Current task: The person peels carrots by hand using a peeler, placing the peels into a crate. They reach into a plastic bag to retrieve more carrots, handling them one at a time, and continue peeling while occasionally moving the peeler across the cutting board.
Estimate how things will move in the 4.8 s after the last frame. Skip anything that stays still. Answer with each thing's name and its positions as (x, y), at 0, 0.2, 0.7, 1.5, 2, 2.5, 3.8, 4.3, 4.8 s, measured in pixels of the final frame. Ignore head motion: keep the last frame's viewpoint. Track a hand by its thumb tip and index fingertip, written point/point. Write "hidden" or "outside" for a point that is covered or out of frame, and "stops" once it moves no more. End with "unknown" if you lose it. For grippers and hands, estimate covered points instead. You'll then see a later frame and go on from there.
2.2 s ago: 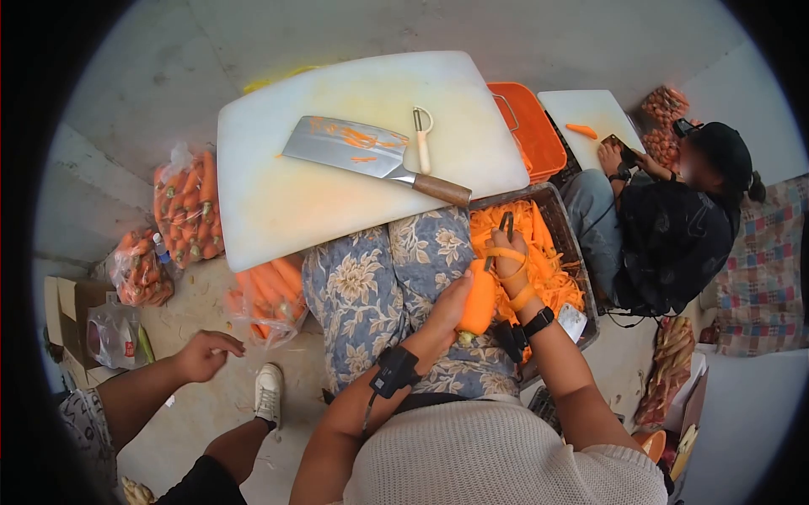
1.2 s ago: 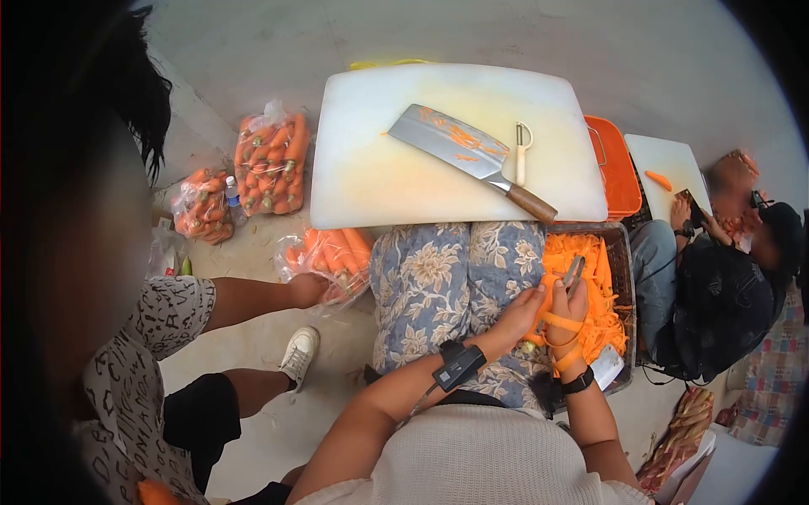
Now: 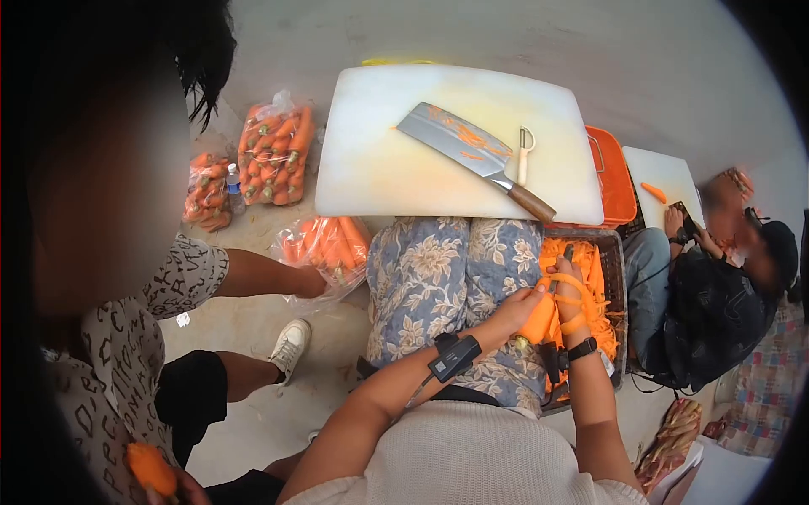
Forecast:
metal peeler: (565, 263) (569, 265) (590, 292) (576, 265) (576, 259) (589, 283) (567, 261) (573, 282) (584, 288)
left hand: (541, 289)/(546, 298) (539, 287)/(547, 299) (522, 277)/(542, 292) (536, 281)/(543, 287) (537, 285)/(547, 292) (531, 287)/(547, 291) (539, 290)/(543, 287) (536, 294)/(543, 295) (524, 282)/(545, 295)
right hand: (562, 255)/(557, 264) (565, 257)/(558, 267) (589, 285)/(583, 289) (566, 262)/(566, 271) (570, 251)/(570, 262) (588, 274)/(586, 276) (562, 252)/(564, 263) (574, 259)/(578, 269) (583, 299)/(590, 291)

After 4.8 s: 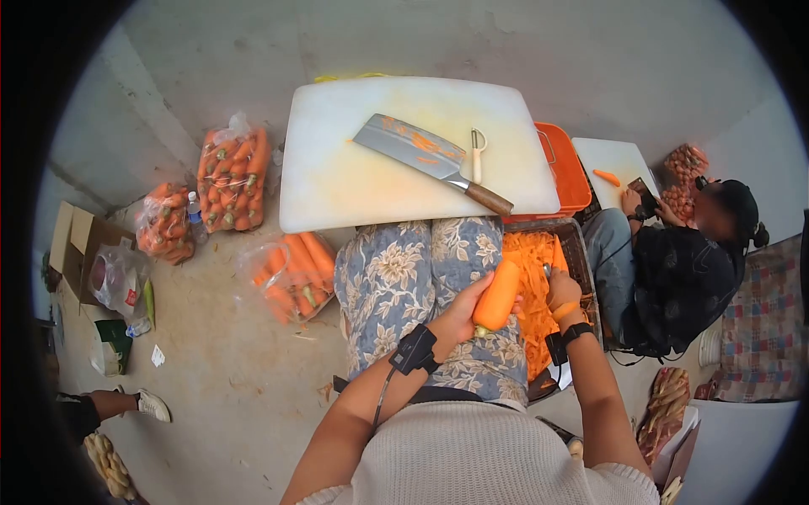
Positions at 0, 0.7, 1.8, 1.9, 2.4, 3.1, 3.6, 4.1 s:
short thick peeled carrot: (497, 297) (472, 229) (448, 158) stops
long tapered carrot: hidden hidden hidden hidden (177, 490) (280, 292) (531, 273) (521, 283)
metal peeler: (550, 275) (529, 290) (542, 263) (525, 287) (527, 276) (550, 271) (598, 298) (546, 278)
left hand: (490, 274)/(513, 285) (482, 251)/(466, 203) (432, 163)/(452, 128) (431, 166)/(446, 128) (418, 204)/(451, 190) (315, 393)/(295, 255) (522, 263)/(541, 277) (509, 274)/(527, 286)
right hand: (550, 286)/(556, 277) (533, 303)/(539, 300) (543, 283)/(548, 271) (540, 291)/(544, 280) (528, 289)/(533, 281) (536, 281)/(547, 279) (599, 286)/(605, 280) (539, 273)/(549, 266)

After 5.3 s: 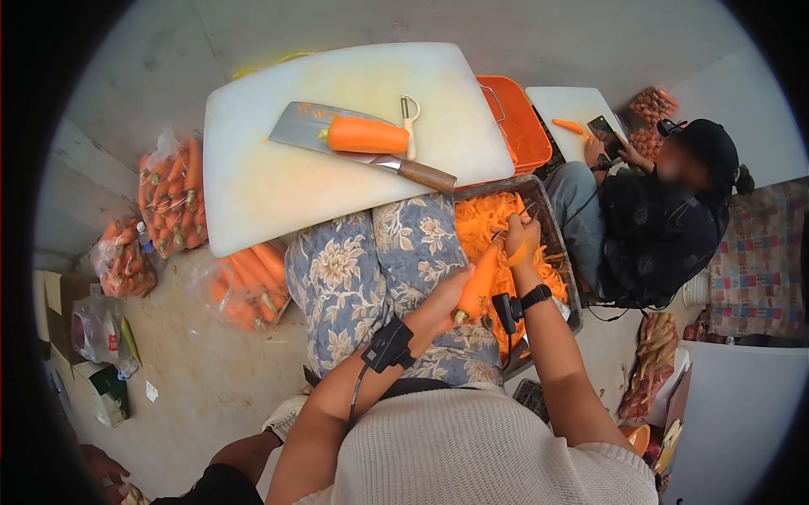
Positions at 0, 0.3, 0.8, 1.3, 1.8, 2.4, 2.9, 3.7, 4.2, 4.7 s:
long tapered carrot: (478, 283) (484, 283) (477, 266) (479, 286) (485, 284) (473, 272) (475, 283) (483, 287) (479, 274) (480, 282)
metal peeler: (512, 232) (545, 232) (500, 262) (500, 232) (537, 230) (490, 262) (488, 250) (510, 228) (543, 256) (500, 259)
right hand: (513, 214)/(512, 223) (541, 221)/(549, 227) (491, 259)/(503, 251) (495, 227)/(505, 228) (532, 221)/(537, 225) (482, 262)/(494, 253) (478, 250)/(488, 240) (512, 216)/(517, 225) (542, 242)/(547, 245) (494, 254)/(501, 252)

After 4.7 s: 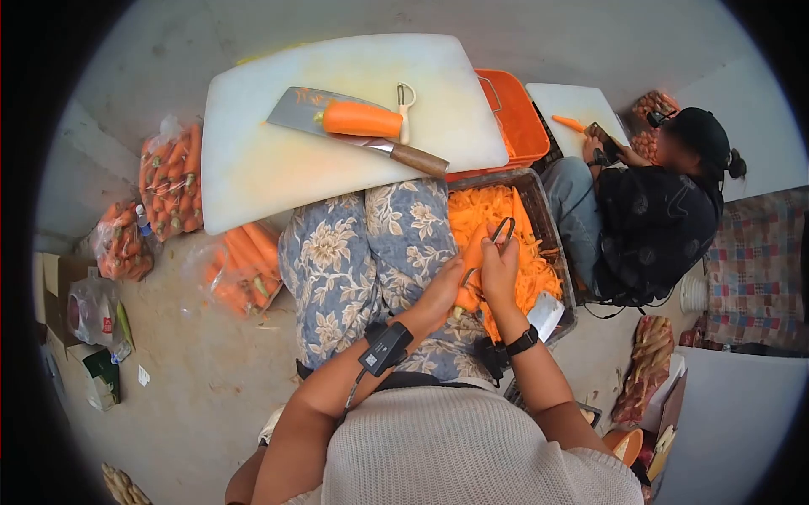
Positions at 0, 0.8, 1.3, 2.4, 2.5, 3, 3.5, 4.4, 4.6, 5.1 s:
metal peeler: (492, 246) (530, 234) (484, 249) (499, 227) (505, 225) (545, 234) (484, 247) (493, 232) (510, 225) (527, 256)
left hand: (457, 261)/(469, 255) (458, 260)/(476, 272) (453, 256)/(473, 265) (459, 262)/(474, 271) (460, 263)/(474, 273) (458, 264)/(478, 275) (451, 255)/(473, 258) (458, 260)/(471, 267) (463, 265)/(477, 275) (451, 255)/(479, 266)
right hand: (485, 240)/(493, 239) (530, 221)/(534, 227) (479, 245)/(489, 242) (496, 214)/(499, 218) (497, 214)/(502, 221) (547, 220)/(549, 226) (476, 247)/(490, 241) (487, 222)/(497, 226) (504, 215)/(512, 223) (535, 239)/(537, 246)

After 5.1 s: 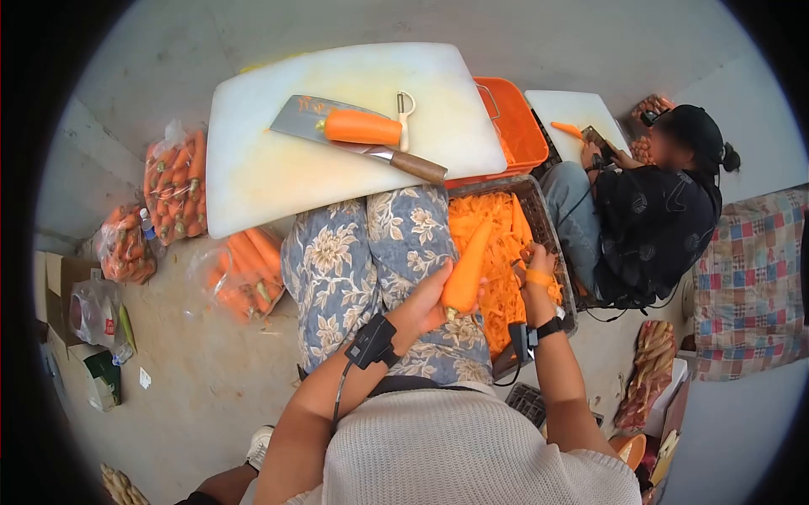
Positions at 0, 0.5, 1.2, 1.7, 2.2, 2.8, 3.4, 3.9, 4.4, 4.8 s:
metal peeler: (526, 261) (482, 252) (504, 229) (523, 248) (479, 251) (499, 231) (526, 260) (489, 250) (511, 234) (534, 247)
left hand: (450, 259)/(478, 270) (452, 257)/(471, 260) (459, 268)/(472, 277) (451, 260)/(475, 272) (445, 257)/(472, 272) (450, 261)/(471, 278) (454, 261)/(476, 271) (456, 266)/(469, 268) (461, 272)/(473, 281) (453, 263)/(476, 273)
right hand: (534, 244)/(536, 251) (469, 254)/(483, 247) (502, 215)/(509, 222) (520, 237)/(526, 232) (469, 252)/(483, 242) (494, 220)/(501, 227) (527, 242)/(529, 247) (480, 247)/(490, 244) (513, 220)/(519, 230) (534, 233)/(537, 240)

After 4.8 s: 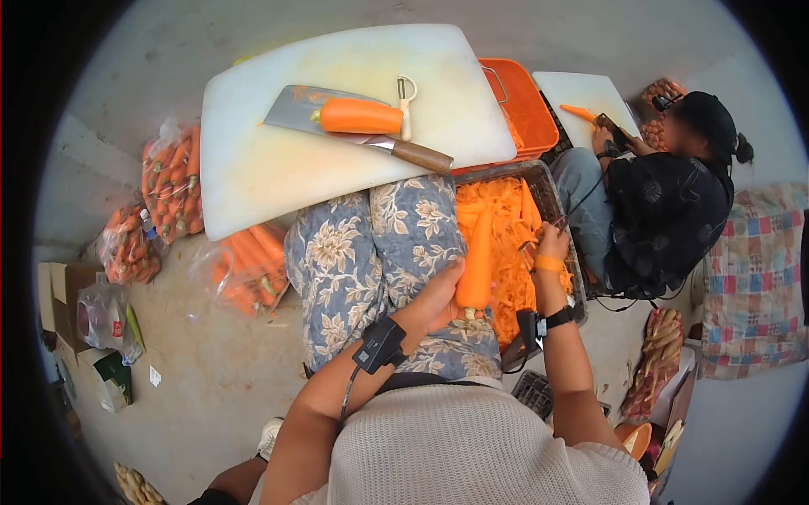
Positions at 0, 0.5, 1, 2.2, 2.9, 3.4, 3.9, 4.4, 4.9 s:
long tapered carrot: (477, 263) (471, 272) (480, 275) (480, 280) (485, 270) (475, 261) (477, 274) (484, 264) (476, 263)
metal peeler: (545, 239) (491, 249) (518, 219) (504, 232) (528, 233) (502, 251) (511, 228) (527, 229) (497, 250)
right hand: (545, 224)/(548, 230) (483, 248)/(493, 242) (520, 206)/(526, 222) (499, 225)/(507, 230) (528, 214)/(524, 221) (498, 240)/(503, 237) (511, 215)/(513, 223) (537, 214)/(533, 222) (490, 244)/(497, 242)

